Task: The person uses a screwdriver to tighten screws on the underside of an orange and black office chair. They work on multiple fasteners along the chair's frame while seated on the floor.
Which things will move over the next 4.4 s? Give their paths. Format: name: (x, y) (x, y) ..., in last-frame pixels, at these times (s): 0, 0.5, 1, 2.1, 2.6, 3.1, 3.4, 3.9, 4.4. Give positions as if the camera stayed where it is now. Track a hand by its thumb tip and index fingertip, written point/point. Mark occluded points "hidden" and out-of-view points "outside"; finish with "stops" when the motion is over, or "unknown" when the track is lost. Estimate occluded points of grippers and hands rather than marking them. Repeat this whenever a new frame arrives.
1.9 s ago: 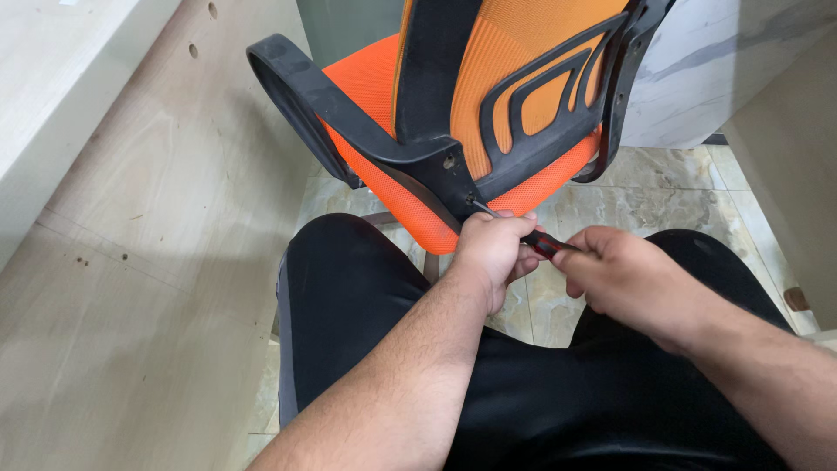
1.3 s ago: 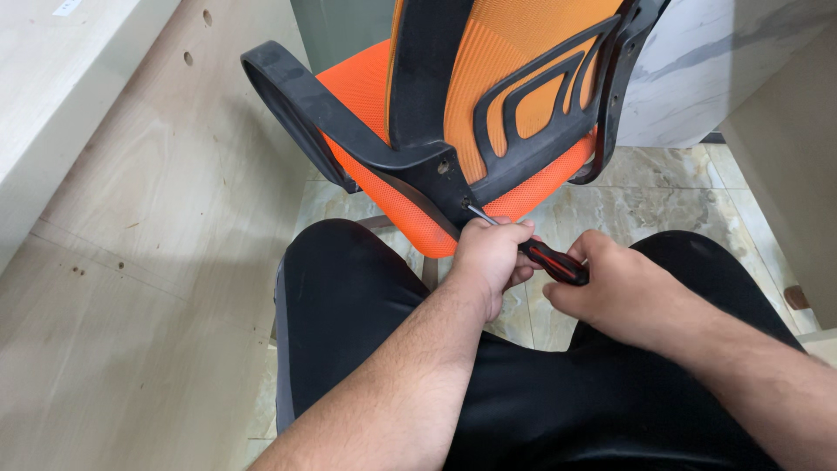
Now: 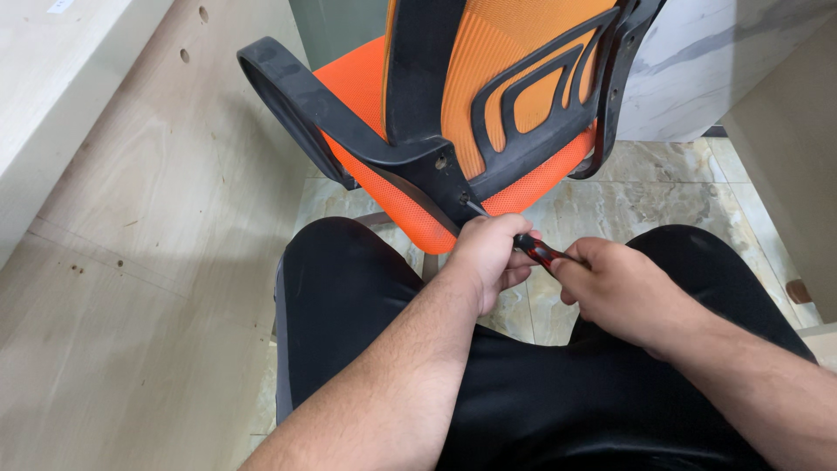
right hand: (549, 265)/(562, 286) (551, 260)/(559, 287) (556, 262)/(571, 279) (563, 259)/(558, 279) (564, 259)/(567, 280) (565, 265)/(581, 282) (558, 282)/(574, 252) (565, 278)/(581, 254) (562, 286)/(583, 251)

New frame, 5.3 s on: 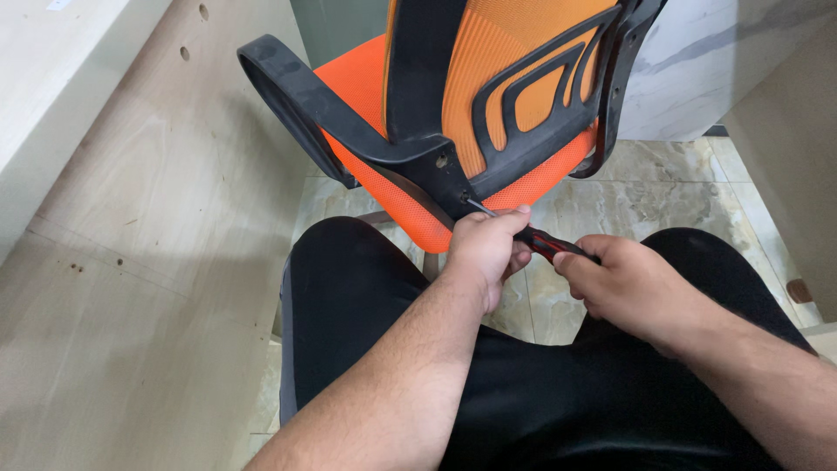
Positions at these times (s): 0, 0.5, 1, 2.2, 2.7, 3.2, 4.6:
left hand: (524, 203)/(519, 219) (524, 203)/(520, 219) (523, 206)/(513, 224) (529, 204)/(521, 233) (527, 203)/(522, 234) stops
right hand: (552, 258)/(568, 282) (564, 266)/(582, 265) (563, 261)/(578, 258) (559, 264)/(584, 257) (563, 261)/(592, 253) (567, 269)/(595, 265) (558, 247)/(573, 275)

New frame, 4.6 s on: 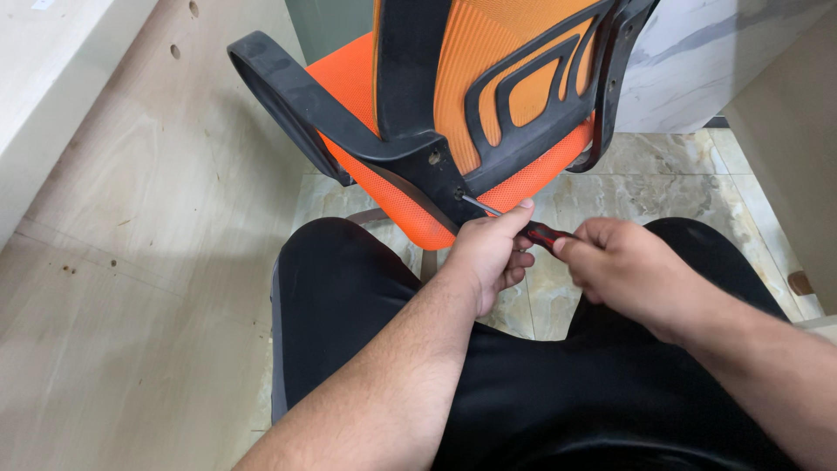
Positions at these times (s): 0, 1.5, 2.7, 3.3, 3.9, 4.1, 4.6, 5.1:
right hand: (557, 245)/(571, 272) (560, 241)/(560, 265) (560, 267)/(582, 252) (558, 273)/(577, 250) (556, 267)/(585, 254) (550, 238)/(562, 269) (561, 253)/(572, 263) (570, 262)/(597, 261)

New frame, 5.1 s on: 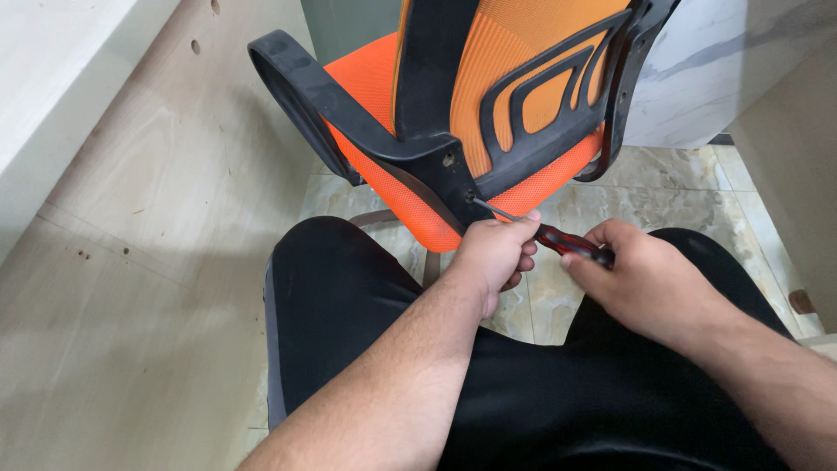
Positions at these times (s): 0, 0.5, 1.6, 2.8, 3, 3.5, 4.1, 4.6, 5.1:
red and black screwdriver: (545, 235) (542, 238) (524, 230) (613, 210) (607, 211) (603, 205) (586, 215) (596, 225) (594, 228)
orange and black office chair: (466, 116) (466, 116) (460, 113) (455, 119) (451, 120) (449, 118) (439, 121) stops
left hand: (538, 212)/(534, 239) (535, 208)/(533, 235) (493, 233)/(492, 222) (534, 230)/(500, 202) (553, 227)/(522, 193) (557, 217)/(530, 194) (569, 193)/(561, 213) (593, 206)/(597, 221) (592, 205)/(596, 222)
right hand: (575, 269)/(602, 269) (573, 281)/(597, 264) (549, 263)/(537, 240) (627, 231)/(633, 221) (621, 231)/(626, 220) (614, 228)/(619, 216) (609, 222)/(600, 242) (612, 228)/(597, 245) (611, 239)/(603, 260)

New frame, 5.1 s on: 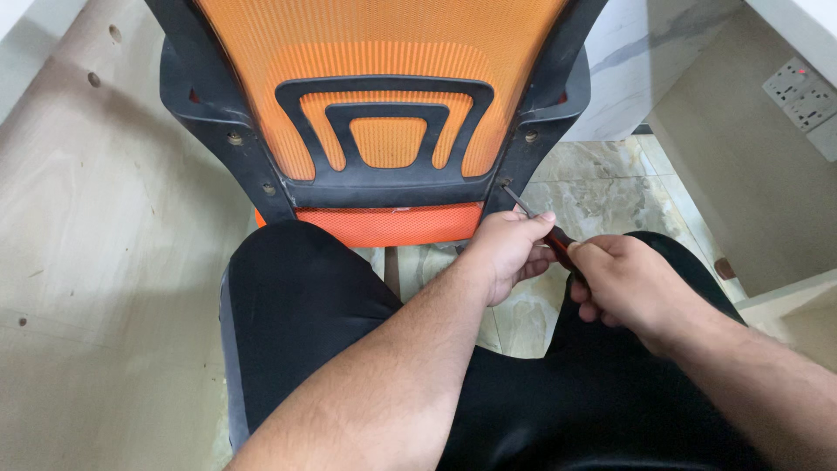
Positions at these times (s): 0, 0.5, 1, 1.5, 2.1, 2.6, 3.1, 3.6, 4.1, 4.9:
right hand: (569, 248)/(564, 268) (564, 249)/(581, 280) (554, 268)/(589, 248) (562, 281)/(589, 261) (571, 252)/(584, 268) (577, 238)/(567, 255) (574, 240)/(562, 250) (580, 235)/(563, 252) (585, 236)/(569, 253) (574, 251)/(587, 260)

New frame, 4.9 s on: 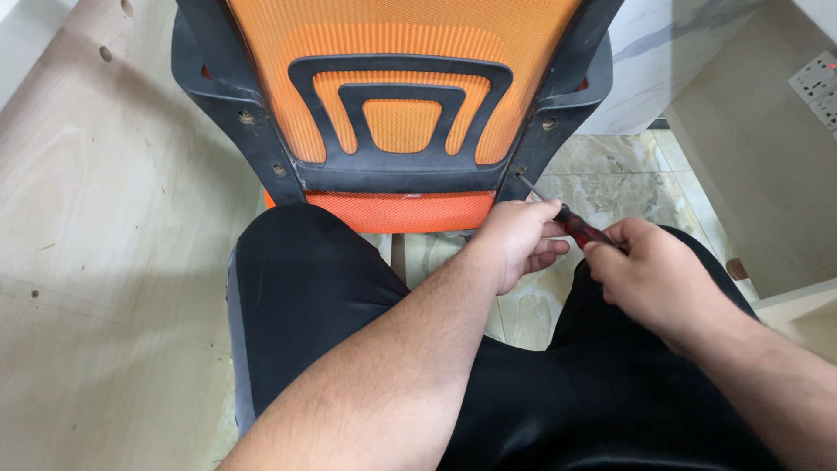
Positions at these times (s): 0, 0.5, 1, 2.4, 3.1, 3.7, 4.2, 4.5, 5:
right hand: (588, 249)/(600, 259) (591, 253)/(599, 237) (599, 239)/(586, 259) (589, 243)/(582, 265) (584, 270)/(612, 258) (595, 259)/(612, 268) (599, 241)/(585, 258) (585, 268)/(608, 245) (590, 262)/(612, 243)

